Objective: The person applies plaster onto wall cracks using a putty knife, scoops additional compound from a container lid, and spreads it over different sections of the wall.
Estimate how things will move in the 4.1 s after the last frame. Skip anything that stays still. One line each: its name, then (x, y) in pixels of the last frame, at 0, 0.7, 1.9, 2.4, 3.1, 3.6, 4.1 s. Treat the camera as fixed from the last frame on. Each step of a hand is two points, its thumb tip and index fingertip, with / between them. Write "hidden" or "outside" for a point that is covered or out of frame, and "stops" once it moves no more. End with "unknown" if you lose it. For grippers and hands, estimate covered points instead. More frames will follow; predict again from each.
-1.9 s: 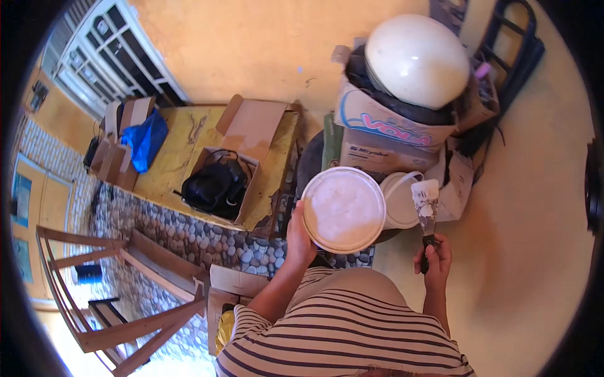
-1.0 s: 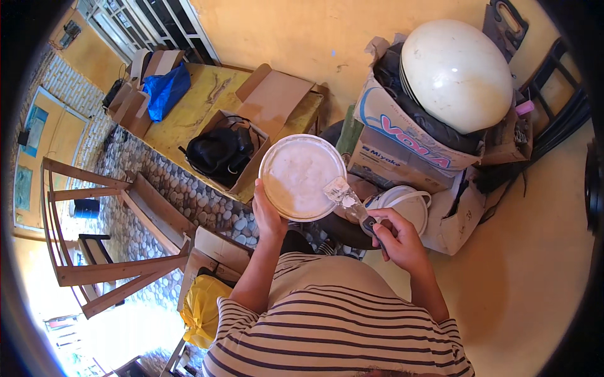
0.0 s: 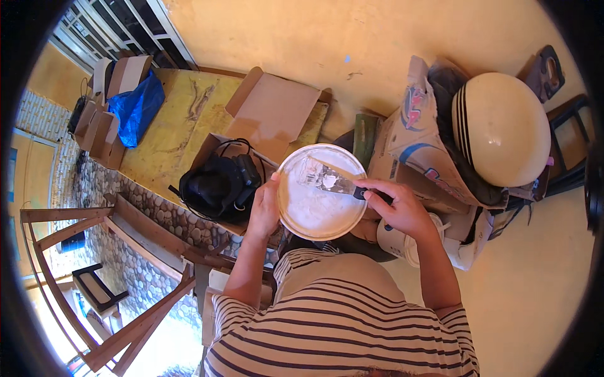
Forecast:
round white container lid: (321, 192) (312, 165) (263, 171) (258, 172) (258, 166) stops
putty knife with black handle: (342, 186) (318, 165) (357, 69) (360, 55) (303, 71) (350, 45) (361, 52)
left hand: (273, 174)/(292, 184) (269, 161)/(287, 167) (224, 176)/(241, 173) (219, 178)/(236, 175) (220, 171)/(237, 168) stops
right hand: (369, 194)/(360, 182) (337, 184)/(333, 172) (359, 71)/(364, 74) (365, 52)/(370, 55) (315, 76)/(320, 80) (357, 47)/(363, 47) (368, 51)/(374, 50)

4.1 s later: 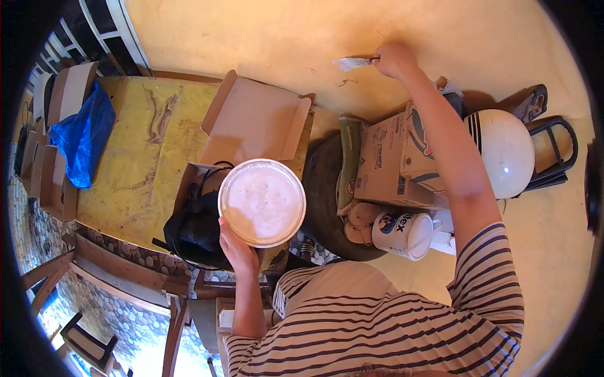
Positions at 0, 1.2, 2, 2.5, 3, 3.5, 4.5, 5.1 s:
round white container lid: (262, 204) (258, 186) (283, 192) (264, 177) (267, 170) (283, 169) (261, 181) (258, 186)
putty knife with black handle: (364, 61) (318, 168) (303, 170) (334, 183) (307, 202) (295, 188) (364, 73) (371, 61)
left hand: (219, 219)/(234, 209) (215, 203)/(229, 190) (233, 185)/(257, 187) (211, 180)/(233, 171) (226, 190)/(243, 174) (246, 192)/(258, 179) (222, 204)/(236, 191) (221, 206)/(233, 194)
right hand: (374, 62)/(378, 60) (343, 163)/(335, 161) (327, 166)/(316, 160) (357, 179)/(348, 173) (328, 208)/(324, 200) (318, 201)/(312, 193) (373, 74)/(383, 80) (380, 58)/(389, 62)

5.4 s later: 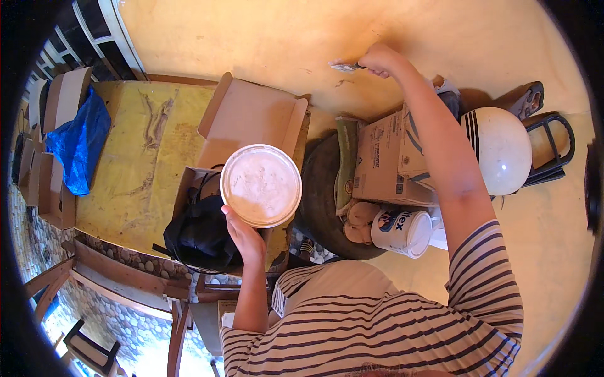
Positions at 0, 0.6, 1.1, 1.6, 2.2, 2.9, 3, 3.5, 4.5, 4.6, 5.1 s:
round white container lid: (261, 186) (263, 185) (263, 186) (265, 185) (267, 183) (265, 186) (266, 186) (261, 187) (279, 184) stops
putty knife with black handle: (352, 67) (352, 70) (355, 68) (356, 69) (353, 70) (353, 70) (348, 66) (340, 78) (349, 90) stops
right hand: (362, 64)/(369, 68) (361, 67)/(368, 70) (364, 62)/(372, 66) (365, 63)/(374, 67) (363, 63)/(372, 68) (363, 63)/(368, 68) (351, 56)/(357, 57) (354, 85)/(359, 87) (358, 101)/(360, 103) stops

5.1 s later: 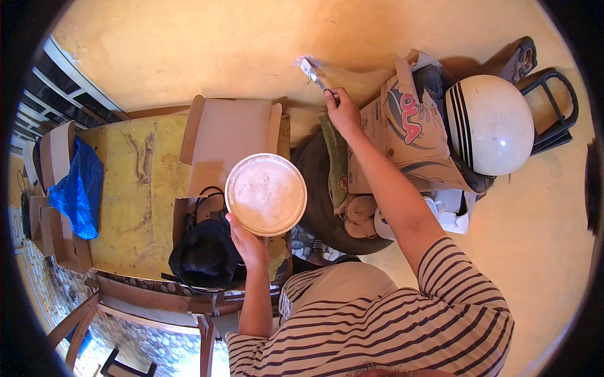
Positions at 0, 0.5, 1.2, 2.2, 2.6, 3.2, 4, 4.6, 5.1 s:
round white container lid: (266, 195) (252, 182) (271, 190) (282, 196) (265, 201) (269, 202) (266, 206) (276, 205) (282, 203)
putty knife with black handle: (318, 82) (318, 159) (320, 164) (296, 187) (318, 118) (337, 72) (337, 74) (341, 69) (349, 74)
left hand: (227, 215)/(241, 203) (215, 208)/(227, 192) (223, 199)/(243, 189) (231, 193)/(256, 190) (217, 203)/(239, 195) (221, 206)/(243, 197) (220, 209)/(243, 201) (229, 207)/(251, 200) (235, 204)/(257, 199)
right hand: (329, 93)/(334, 95) (341, 171)/(338, 158) (347, 173)/(337, 159) (325, 188)/(312, 177) (339, 131)/(335, 117) (355, 78)/(354, 73) (352, 81)/(352, 76) (355, 74)/(356, 69) (360, 84)/(361, 79)

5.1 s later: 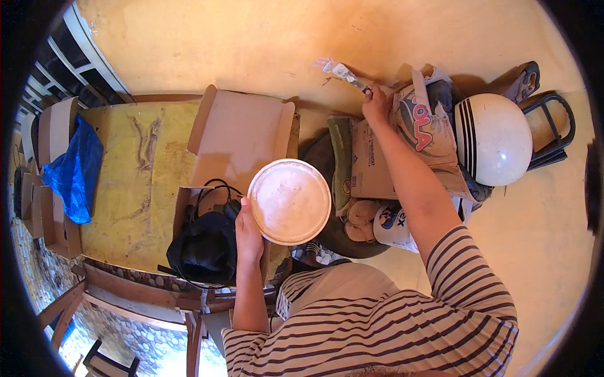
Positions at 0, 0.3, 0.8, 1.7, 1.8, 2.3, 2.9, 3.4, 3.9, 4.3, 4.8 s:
round white container lid: (289, 202) (287, 203) (277, 208) (283, 206) (283, 207) (281, 205) (285, 225) (341, 284) (352, 338) outside outside
putty knife with black handle: (356, 82) (338, 94) (321, 93) (316, 103) (321, 98) (308, 103) (346, 198) (375, 287) (375, 346) (357, 373) outside
left hand: (241, 200)/(263, 196) (240, 202)/(261, 198) (231, 207)/(251, 202) (237, 206)/(257, 201) (238, 207)/(258, 202) (235, 208)/(254, 201) (246, 257)/(252, 234) (320, 322)/(318, 301) (341, 363)/(338, 348) outside outside
right hand: (365, 92)/(367, 87) (340, 109)/(340, 108) (321, 105)/(321, 105) (317, 116)/(315, 116) (320, 112)/(317, 112) (310, 118)/(306, 120) (365, 211)/(364, 198) (391, 281)/(391, 275) (391, 334)/(388, 335) (388, 362)/(374, 359) outside

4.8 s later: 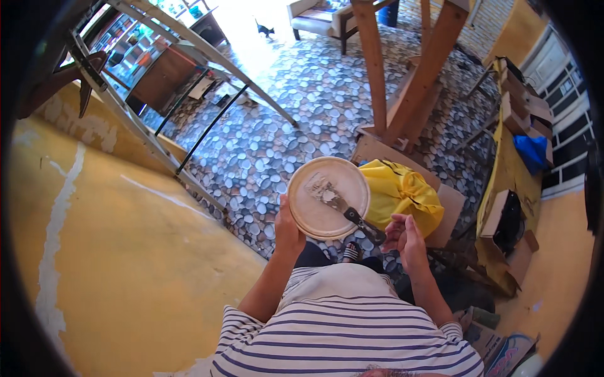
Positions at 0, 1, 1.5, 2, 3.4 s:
round white container lid: (328, 198) (262, 101) (280, 53) (305, 25) (238, 3)
putty knife with black handle: (344, 208) (268, 110) (288, 58) (312, 27) (243, 2)
left hand: (282, 196)/(301, 191) (234, 91)/(249, 94) (255, 49)/(267, 51) (283, 22)/(294, 24) (226, 9)/(232, 8)
right hand: (413, 217)/(394, 218) (308, 118)/(298, 121) (315, 38)/(304, 45) (324, 19)/(323, 21) outside/(247, 0)

